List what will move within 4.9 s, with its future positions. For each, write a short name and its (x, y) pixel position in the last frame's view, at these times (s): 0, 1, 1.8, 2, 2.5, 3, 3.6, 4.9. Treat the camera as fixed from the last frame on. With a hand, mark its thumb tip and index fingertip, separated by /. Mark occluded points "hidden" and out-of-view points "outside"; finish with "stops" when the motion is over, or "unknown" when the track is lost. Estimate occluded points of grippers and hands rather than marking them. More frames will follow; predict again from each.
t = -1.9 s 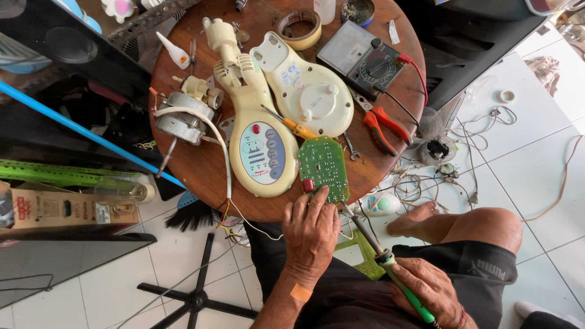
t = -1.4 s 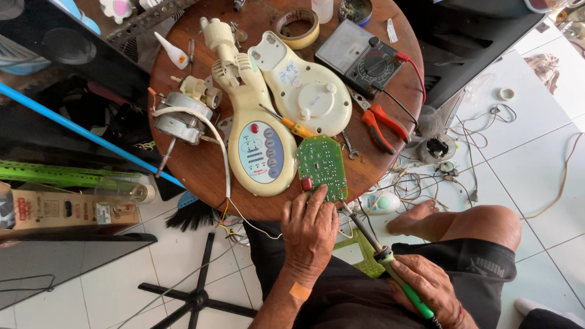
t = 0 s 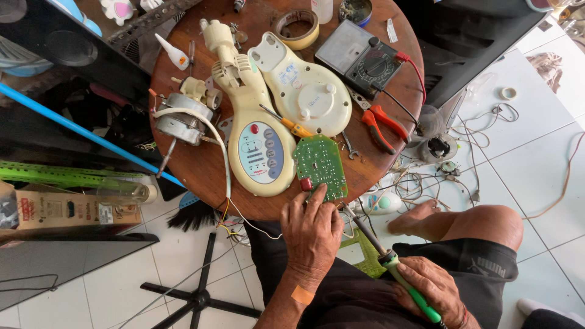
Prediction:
green-handled soldering iron: (390, 260) (420, 249) (430, 258) (405, 259) (393, 261) (391, 261) (385, 262) (382, 258)
left hand: (331, 208)/(331, 210) (285, 242)/(285, 241) (348, 230)/(337, 225) (342, 211)/(333, 208) (329, 207)/(327, 209) (326, 208)/(324, 211) (323, 206)/(322, 211) (321, 206)/(321, 214)
right hand: (396, 289)/(399, 266) (422, 276)/(432, 255) (434, 285)/(444, 263) (411, 289)/(415, 266) (401, 288)/(404, 265) (398, 288)/(400, 267) (392, 289)/(393, 266) (392, 283)/(391, 262)

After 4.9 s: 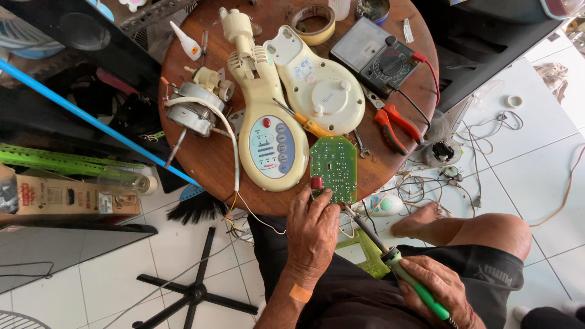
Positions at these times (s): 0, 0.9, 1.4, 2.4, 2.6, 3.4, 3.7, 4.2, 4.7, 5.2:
green-handled soldering iron: (392, 259) (397, 256) (397, 252) (396, 254) (395, 252) (405, 245) (403, 242) (406, 243) (399, 249) (406, 252)
right hand: (402, 284)/(402, 263) (414, 282)/(411, 258) (415, 274)/(410, 252) (407, 278)/(403, 259) (407, 277)/(403, 258) (427, 256)/(414, 243) (426, 255)/(414, 243) (428, 256)/(414, 243) (417, 272)/(412, 251) (427, 277)/(424, 254)

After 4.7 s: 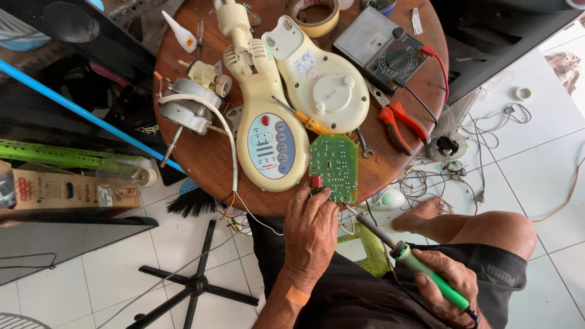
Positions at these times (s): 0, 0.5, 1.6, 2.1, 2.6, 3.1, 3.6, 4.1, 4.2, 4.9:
green-handled soldering iron: (402, 253) (410, 256) (448, 262) (419, 269) (407, 267) (402, 269) (394, 270) (391, 269) stops
green circuit board: (333, 169) (334, 170) (334, 170) (334, 170) (334, 170) (336, 175) (346, 176) stops
left hand: (338, 205)/(333, 206) (340, 206)/(335, 206) (374, 244)/(366, 249) (344, 216)/(333, 216) (334, 217)/(334, 210) (327, 220)/(329, 217) (328, 221)/(329, 222) stops
right hand: (420, 277)/(416, 256) (430, 282)/(428, 259) (465, 290)/(466, 264) (436, 298)/(439, 270) (423, 295)/(423, 270) (417, 295)/(417, 272) (406, 300)/(407, 275) (400, 298)/(403, 275) (399, 298)/(402, 276) (396, 297)/(398, 278)

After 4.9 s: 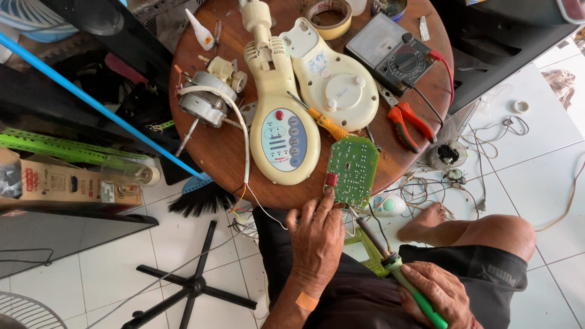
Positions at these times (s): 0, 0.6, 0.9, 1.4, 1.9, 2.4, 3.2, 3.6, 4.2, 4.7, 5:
green-handled soldering iron: (392, 263) (392, 264) (392, 263) (391, 261) (390, 262) (388, 258) (394, 257) (397, 253) (397, 249) (396, 254) (393, 254)
right hand: (401, 289)/(403, 270) (398, 292)/(401, 268) (399, 289)/(402, 269) (398, 288)/(402, 266) (395, 290)/(398, 267) (396, 289)/(396, 267) (405, 285)/(407, 263) (413, 280)/(412, 257) (416, 273)/(411, 253) (411, 277)/(408, 253) (404, 282)/(405, 258)

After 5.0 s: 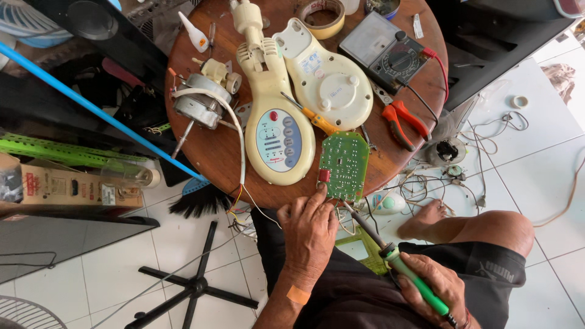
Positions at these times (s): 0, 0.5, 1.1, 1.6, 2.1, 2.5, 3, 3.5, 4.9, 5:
green-handled soldering iron: (390, 253) (386, 256) (385, 259) (412, 263) (418, 262) (427, 260) (437, 262) (430, 259) (392, 256) (392, 256)
left hand: (332, 209)/(331, 211) (333, 208)/(333, 210) (332, 208)/(333, 211) (333, 216)/(332, 223) (330, 225)/(335, 222) (337, 235)/(336, 230) (349, 218)/(344, 214) (350, 220)/(350, 218) (324, 203)/(325, 206) (324, 203)/(325, 210)
right hand: (401, 281)/(402, 257) (391, 283)/(395, 262) (391, 286)/(393, 264) (414, 293)/(426, 270) (421, 289)/(433, 268) (428, 286)/(442, 266) (436, 290)/(452, 270) (421, 288)/(438, 269) (407, 286)/(409, 263) (408, 283)/(407, 261)

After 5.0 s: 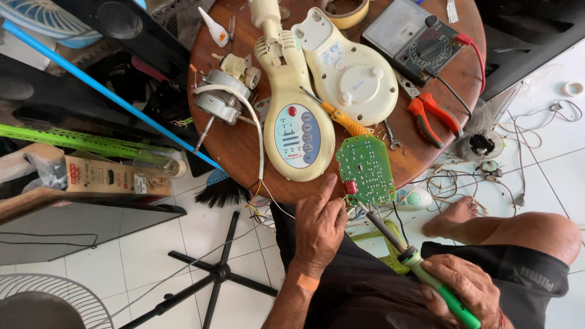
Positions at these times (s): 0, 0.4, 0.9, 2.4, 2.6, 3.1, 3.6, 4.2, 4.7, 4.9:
green-handled soldering iron: (410, 258) (411, 255) (410, 261) (377, 259) (387, 267) (397, 263) (376, 246) (372, 240) stops
green circuit board: (366, 171) (366, 170) (366, 170) (339, 194) (343, 200) (354, 180) stops
left hand: (340, 201)/(341, 208) (340, 200)/(337, 212) (343, 202)/(340, 210) (301, 198)/(305, 193) (305, 199)/(308, 195) (319, 191)/(321, 190) (315, 195)/(318, 194) stops
right hand: (426, 288)/(427, 264) (425, 282)/(425, 261) (425, 289)/(429, 269) (392, 288)/(392, 263) (401, 298)/(402, 273) (410, 293)/(412, 269) (390, 275)/(390, 251) (385, 269)/(385, 246) stops

